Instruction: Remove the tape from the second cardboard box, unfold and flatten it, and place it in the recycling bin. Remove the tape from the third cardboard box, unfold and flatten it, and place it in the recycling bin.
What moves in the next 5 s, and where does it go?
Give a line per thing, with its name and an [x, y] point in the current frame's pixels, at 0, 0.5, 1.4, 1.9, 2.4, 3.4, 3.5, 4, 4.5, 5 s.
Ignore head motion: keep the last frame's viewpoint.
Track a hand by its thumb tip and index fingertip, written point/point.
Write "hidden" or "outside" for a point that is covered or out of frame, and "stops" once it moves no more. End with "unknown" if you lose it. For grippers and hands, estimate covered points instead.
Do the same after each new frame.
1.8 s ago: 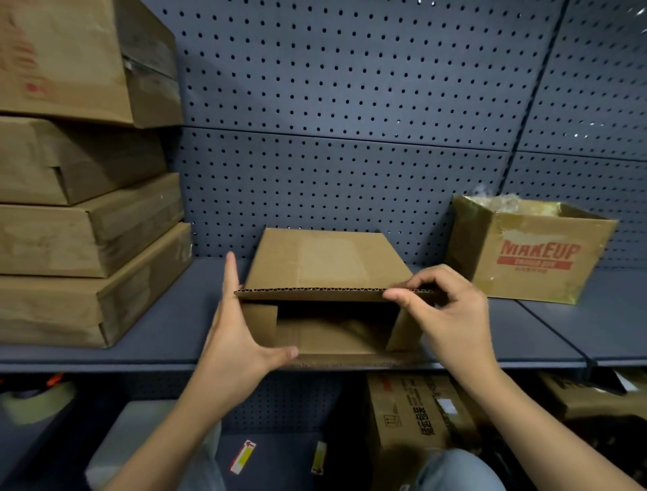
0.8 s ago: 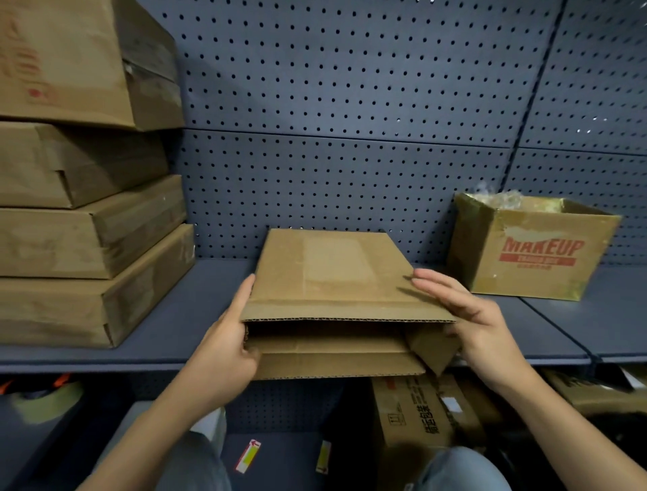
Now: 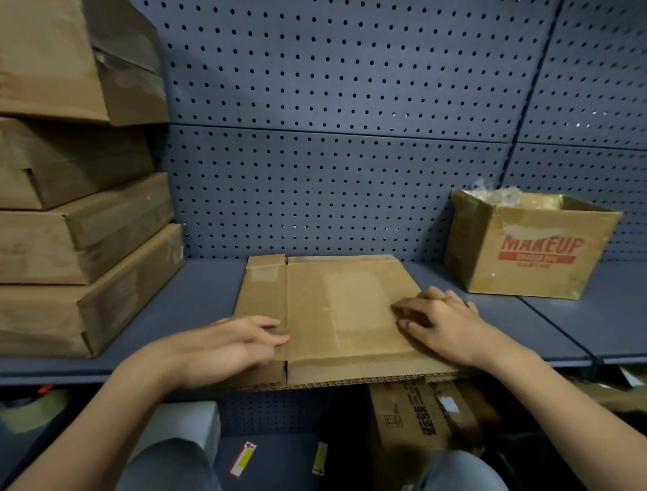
plain brown cardboard box: [339, 320] [338, 323] [491, 314] outside outside outside outside outside outside hidden
left hand: [283, 347]/[298, 345] [295, 323]/[252, 284] [404, 290]/[378, 213] outside outside outside outside outside [645, 422]/[630, 417] [364, 292]/[352, 299]
right hand: [399, 318]/[390, 303] [393, 308]/[406, 285] [592, 311]/[616, 247] outside outside outside outside outside outside [450, 289]/[449, 282]

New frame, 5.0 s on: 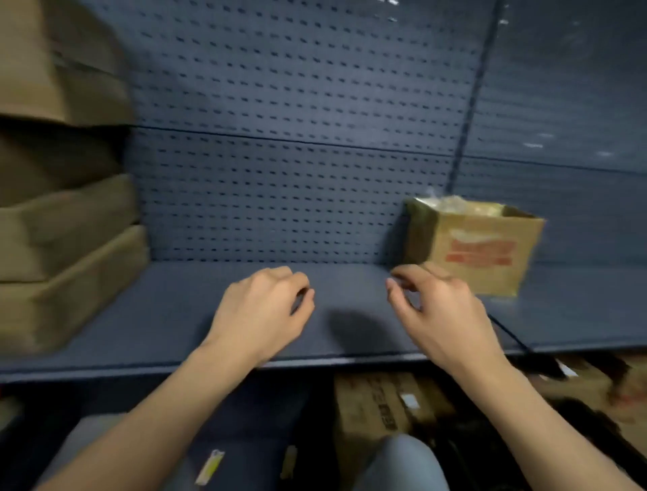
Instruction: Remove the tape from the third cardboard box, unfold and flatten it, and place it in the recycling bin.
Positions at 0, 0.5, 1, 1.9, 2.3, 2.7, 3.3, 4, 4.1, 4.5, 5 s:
taped MAKEUP cardboard box: [61, 63] [61, 63] [59, 75] [267, 207] [276, 265] stops
left hand: [313, 285]/[304, 293] outside outside [205, 229]/[155, 173] [237, 296]/[196, 254] [240, 305]/[188, 234] [236, 268]/[241, 242] [242, 268]/[237, 249] stops
right hand: [389, 281]/[390, 277] [162, 217]/[181, 194] outside/[79, 19] [272, 232]/[276, 191] [295, 297]/[301, 260] [296, 294]/[319, 247] [302, 278]/[311, 245] [306, 268]/[312, 260] [306, 270]/[311, 260] [303, 267]/[312, 259] [297, 267]/[313, 261]

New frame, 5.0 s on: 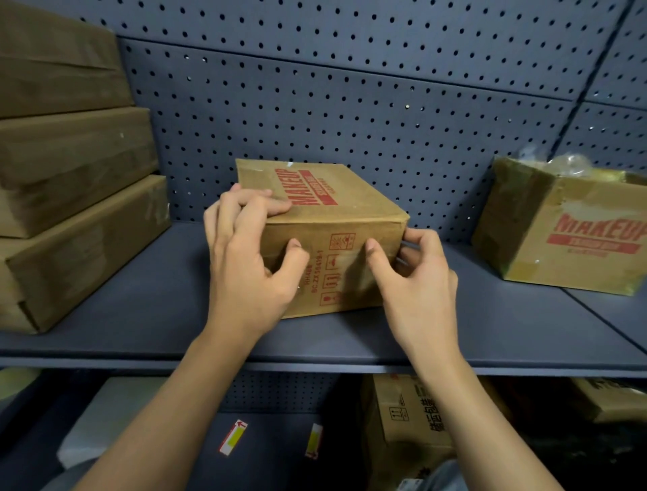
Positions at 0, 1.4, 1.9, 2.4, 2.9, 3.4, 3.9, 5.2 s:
taped MAKEUP cardboard box: [320, 235] [319, 230] [323, 232] [317, 232] [284, 237] [282, 230] [281, 232] [277, 222]
strip of clear packing tape: [366, 269] [392, 256] [410, 268] [399, 272] [385, 263] [370, 280] [375, 274] [368, 255]
left hand: [294, 236]/[286, 211] [292, 233]/[282, 213] [320, 221]/[282, 214] [310, 213]/[274, 212] [250, 198]/[239, 203] [319, 216]/[298, 199] [349, 265]/[326, 232] [303, 240]/[288, 220]
right hand: [369, 240]/[387, 233] [404, 255]/[408, 272] [428, 259]/[424, 262] [392, 261]/[385, 266] [399, 264]/[392, 278] [377, 275]/[361, 256] [388, 270]/[372, 264] [395, 264]/[357, 235]

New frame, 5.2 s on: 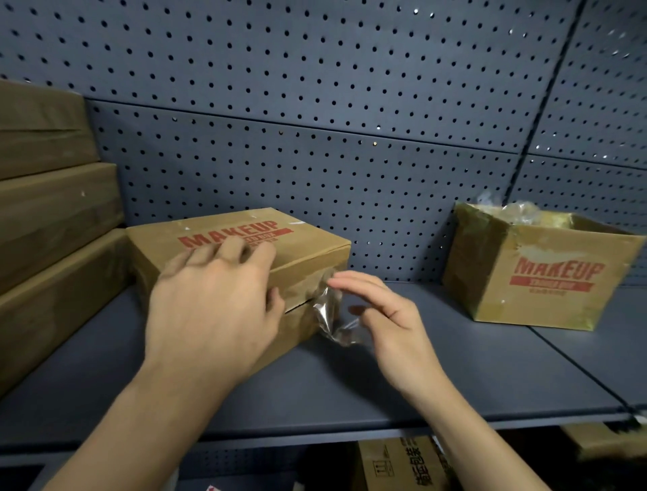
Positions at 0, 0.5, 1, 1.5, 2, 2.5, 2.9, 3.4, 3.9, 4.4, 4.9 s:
taped MAKEUP cardboard box: [243, 283] [236, 293] [235, 293] [216, 297] [204, 297] [195, 293] [185, 298] [208, 311] [200, 310] [209, 310] [213, 311]
strip of clear packing tape: [336, 316] [333, 306] [341, 301] [353, 302] [348, 294] [328, 294] [322, 303] [331, 326] [314, 322] [317, 320] [338, 310]
left hand: [270, 301]/[255, 280] [243, 298]/[237, 275] [237, 296]/[237, 271] [193, 306]/[209, 266] [207, 294]/[195, 267] [254, 295]/[230, 271] [220, 293]/[197, 286] [188, 279]/[185, 291] [291, 294]/[270, 255] [263, 311]/[258, 269] [231, 309]/[234, 267]
right hand: [365, 318]/[325, 293] [325, 301]/[331, 303] [349, 298]/[350, 305] [375, 297]/[376, 305] [377, 294]/[378, 301] [340, 301]/[332, 306] [344, 275]/[344, 303] [329, 293]/[322, 286] [307, 290]/[309, 298] [324, 296]/[323, 308] [359, 293]/[357, 283]

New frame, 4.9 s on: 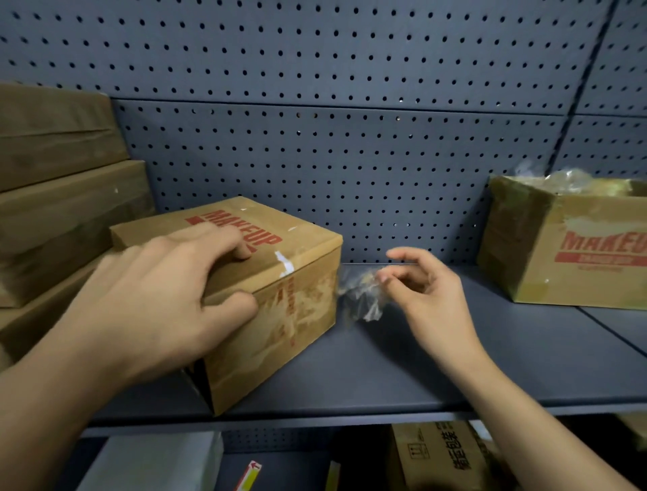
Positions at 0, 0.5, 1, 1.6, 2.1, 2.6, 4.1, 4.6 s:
taped MAKEUP cardboard box: [238, 296] [234, 294] [231, 295] [227, 303] [213, 300] [206, 295] [245, 284] [251, 280]
strip of clear packing tape: [364, 294] [354, 289] [353, 292] [365, 290] [343, 296] [341, 299] [378, 281] [382, 284]
left hand: [253, 293]/[256, 252] [294, 278]/[274, 243] [286, 287]/[272, 248] [230, 316]/[250, 256] [228, 299]/[231, 258] [344, 284]/[272, 258] [232, 289]/[239, 255] [229, 272]/[220, 253]
right hand: [385, 276]/[384, 266] [373, 266]/[353, 262] [331, 281]/[345, 258] [374, 278]/[364, 263] [367, 280]/[343, 279] [343, 271]/[338, 298] [403, 270]/[403, 275] [411, 268]/[407, 271]

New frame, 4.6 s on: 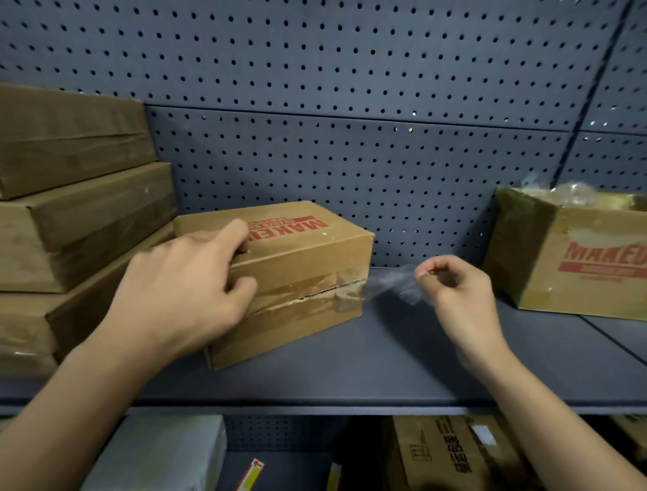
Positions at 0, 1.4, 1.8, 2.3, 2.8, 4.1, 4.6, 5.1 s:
taped MAKEUP cardboard box: [275, 275] [272, 274] [268, 271] [261, 270] [268, 266] [293, 269] [301, 270] [306, 272]
strip of clear packing tape: [392, 285] [372, 287] [384, 274] [373, 289] [368, 305] [411, 293] [412, 289] [444, 271]
left hand: [257, 267]/[248, 250] [264, 266]/[242, 253] [232, 266]/[233, 240] [231, 262]/[230, 224] [289, 290]/[272, 240] [318, 295]/[291, 243] [326, 295]/[302, 244] [328, 299]/[306, 245]
right hand: [420, 272]/[417, 274] [387, 278]/[383, 287] [422, 264]/[418, 269] [396, 276]/[380, 244] [393, 291]/[379, 309] [421, 275]/[405, 264] [435, 241]/[419, 237] [468, 267]/[469, 230]

